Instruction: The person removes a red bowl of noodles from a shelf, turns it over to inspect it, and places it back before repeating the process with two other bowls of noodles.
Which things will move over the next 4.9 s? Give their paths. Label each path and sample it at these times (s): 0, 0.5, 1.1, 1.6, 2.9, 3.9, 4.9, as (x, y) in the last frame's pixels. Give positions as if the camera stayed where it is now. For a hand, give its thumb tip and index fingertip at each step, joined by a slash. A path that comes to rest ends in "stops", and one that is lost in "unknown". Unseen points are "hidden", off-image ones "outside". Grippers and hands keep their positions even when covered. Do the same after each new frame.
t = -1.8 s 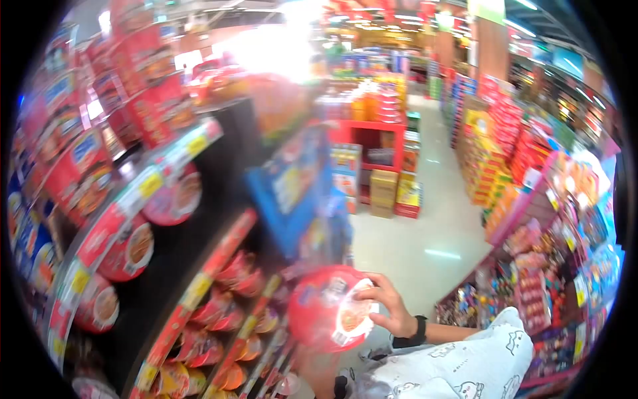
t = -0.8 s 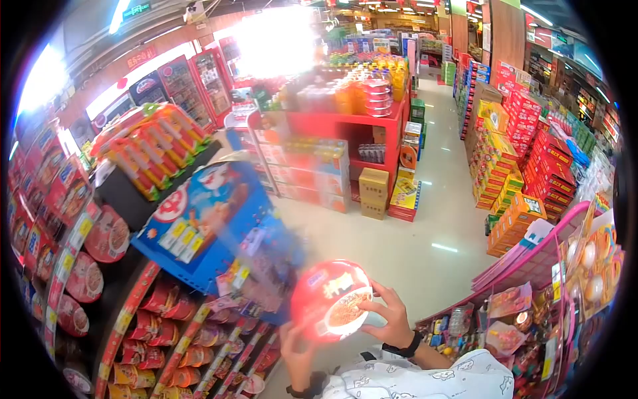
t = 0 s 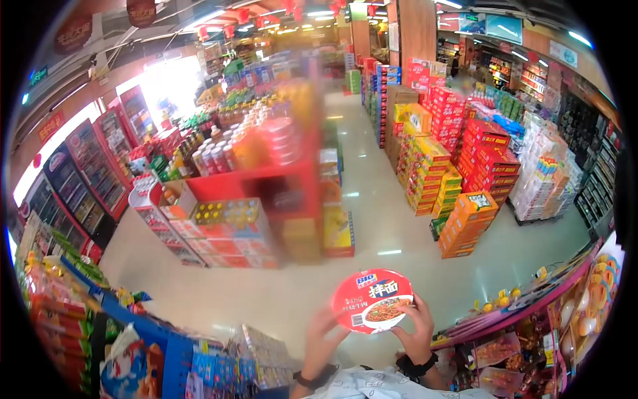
red instant noodle bowl: (373, 300) (355, 238) (328, 167) (298, 130) (277, 114) (277, 114) hidden
left hand: (349, 328)/(343, 311) (334, 256)/(331, 242) (316, 184)/(312, 174) (285, 146)/(281, 136) (279, 152)/(277, 149) (295, 284)/(292, 287) outside
right hand: (388, 328)/(398, 307) (367, 258)/(374, 243) (344, 179)/(346, 166) (311, 138)/(312, 126) (304, 146)/(301, 140) (282, 241)/(278, 243) outside

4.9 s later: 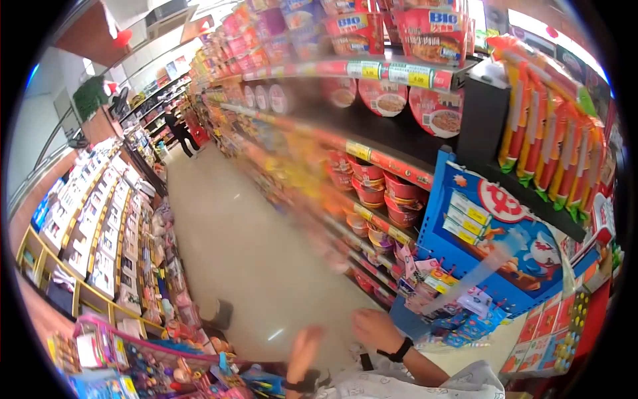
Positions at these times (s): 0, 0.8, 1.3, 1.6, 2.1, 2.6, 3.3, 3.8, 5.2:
red instant noodle bowl: (339, 91) (339, 91) (338, 92) (343, 97) (339, 93) (341, 90) (341, 95) (343, 99) (328, 114)
left hand: (315, 333)/(319, 326) (290, 119)/(300, 117) (313, 86)/(319, 86) (318, 94)/(323, 95) (315, 97)/(324, 97) (317, 97)/(326, 97) (316, 98)/(324, 98) (315, 98)/(323, 97) (287, 111)/(290, 107)
right hand: (354, 327)/(354, 318) (332, 136)/(333, 133) (332, 80)/(336, 75) (335, 78)/(337, 70) (338, 86)/(340, 75) (341, 87)/(344, 83) (341, 89)/(340, 77) (342, 89)/(344, 84) (304, 126)/(316, 101)

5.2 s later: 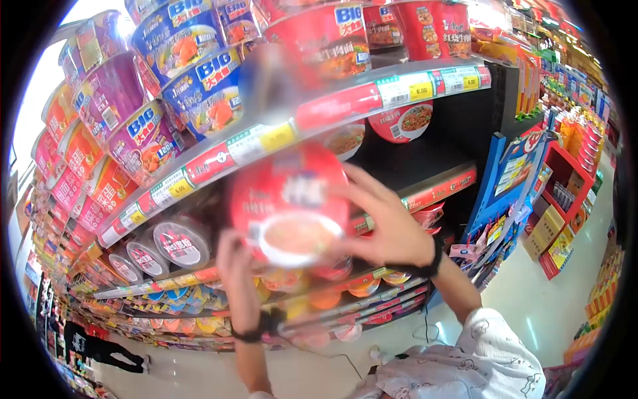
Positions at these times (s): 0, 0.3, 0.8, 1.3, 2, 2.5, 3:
red instant noodle bowl: (290, 206) (373, 317) (482, 349) (539, 333) (574, 270) (603, 226) (597, 186)
left hand: (250, 249)/(247, 238) (334, 363)/(329, 348) (439, 357)/(433, 336) (517, 334)/(516, 319) (558, 256)/(558, 251) (591, 218)/(591, 214) (588, 184)/(586, 178)
right hand: (334, 244)/(329, 188) (407, 340)/(402, 304) (495, 378)/(509, 354) (537, 360)/(552, 339) (573, 289)/(583, 277) (602, 241)/(609, 235) (601, 196)/(605, 191)

